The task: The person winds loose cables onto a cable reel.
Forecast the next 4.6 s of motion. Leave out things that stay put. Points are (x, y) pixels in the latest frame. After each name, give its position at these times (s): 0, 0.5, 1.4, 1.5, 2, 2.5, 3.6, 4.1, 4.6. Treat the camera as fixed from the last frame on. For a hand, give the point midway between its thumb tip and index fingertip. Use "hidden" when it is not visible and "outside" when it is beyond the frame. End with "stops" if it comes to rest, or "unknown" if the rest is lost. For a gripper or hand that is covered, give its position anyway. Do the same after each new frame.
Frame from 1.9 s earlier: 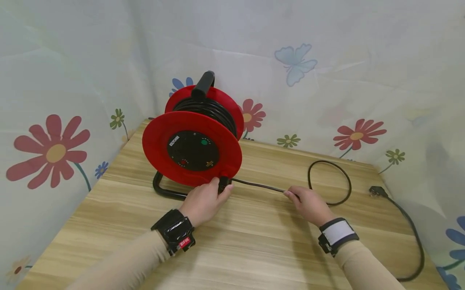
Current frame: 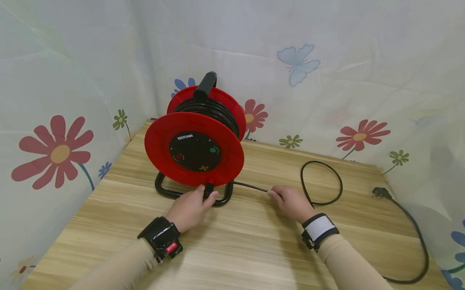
black power cable with plug: (339, 196) (336, 195) (327, 194) (326, 193) (321, 194) (314, 192) (294, 197) (312, 204) (311, 205)
left hand: (215, 196) (210, 196) (198, 195) (197, 195) (192, 193) (183, 188) (181, 186) stops
right hand: (273, 194) (266, 193) (257, 191) (256, 191) (250, 190) (243, 190) (317, 199) (336, 201) (332, 203)

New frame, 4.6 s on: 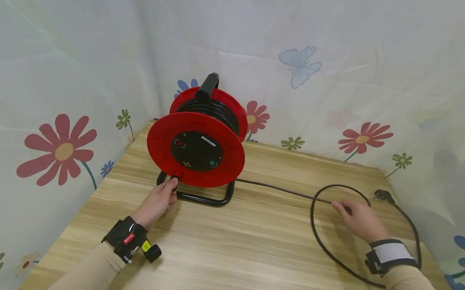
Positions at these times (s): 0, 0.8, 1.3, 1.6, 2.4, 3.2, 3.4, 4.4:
black power cable with plug: (312, 206) (307, 205) (305, 204) (302, 203) (294, 202) (287, 201) (285, 201) (274, 200)
left hand: (181, 185) (173, 180) (168, 177) (166, 173) (160, 165) (160, 157) (159, 154) (165, 142)
right hand: (334, 205) (326, 207) (321, 205) (317, 205) (308, 206) (300, 206) (298, 206) (286, 203)

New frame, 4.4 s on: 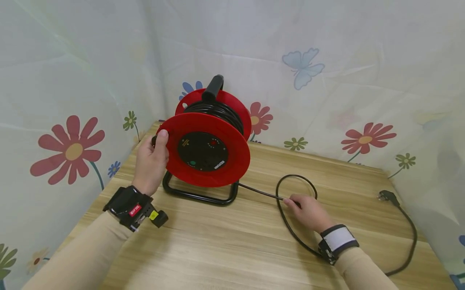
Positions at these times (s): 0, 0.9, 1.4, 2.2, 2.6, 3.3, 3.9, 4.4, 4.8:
black power cable with plug: (278, 200) (270, 198) (265, 197) (265, 196) (260, 196) (255, 197) (266, 222) (268, 226) (263, 224)
left hand: (172, 142) (183, 134) (191, 131) (205, 134) (212, 137) (226, 140) (233, 144) (243, 150) (243, 151)
right hand: (290, 203) (281, 199) (275, 198) (273, 197) (270, 196) (260, 194) (255, 193) (248, 191) (266, 193)

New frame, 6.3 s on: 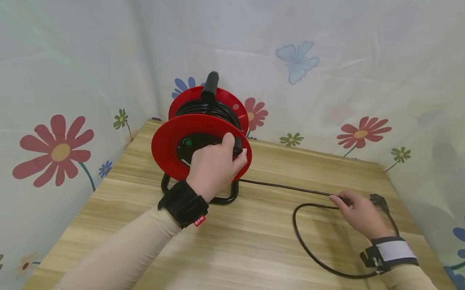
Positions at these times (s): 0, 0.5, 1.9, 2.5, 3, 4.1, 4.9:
black power cable with plug: (294, 213) (294, 213) (279, 203) (269, 198) (262, 195) (251, 191) (246, 190)
left hand: (239, 153) (242, 156) (245, 171) (242, 181) (236, 186) (221, 193) (208, 194)
right hand: (333, 197) (331, 201) (313, 202) (302, 200) (292, 198) (276, 196) (269, 195)

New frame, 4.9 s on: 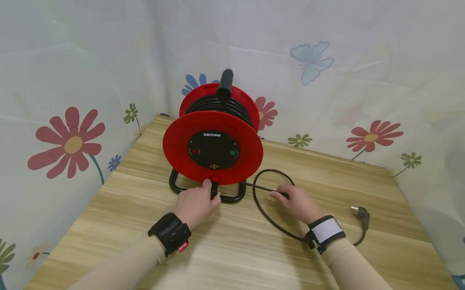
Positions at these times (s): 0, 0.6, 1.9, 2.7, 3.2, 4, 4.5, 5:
black power cable with plug: (254, 189) (253, 189) (293, 190) (292, 191) (287, 190) (281, 191) (279, 192) (275, 192)
left hand: (217, 193) (210, 192) (209, 192) (199, 187) (188, 180) (178, 171) (175, 166) (173, 161)
right hand: (277, 196) (277, 196) (329, 200) (319, 201) (310, 200) (296, 200) (291, 200) (285, 199)

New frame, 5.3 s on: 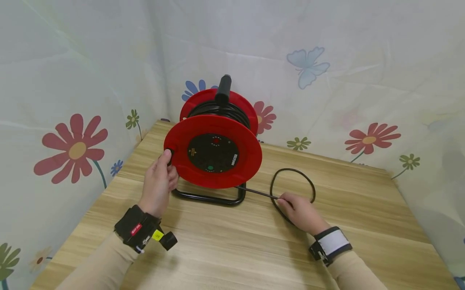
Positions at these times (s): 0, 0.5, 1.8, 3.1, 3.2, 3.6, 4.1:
black power cable with plug: (272, 193) (268, 191) (271, 166) (294, 188) (301, 189) (311, 189) (306, 191)
left hand: (174, 161) (176, 155) (194, 143) (199, 141) (199, 141) (197, 141) (204, 138)
right hand: (280, 201) (274, 201) (255, 200) (311, 200) (323, 201) (338, 198) (329, 203)

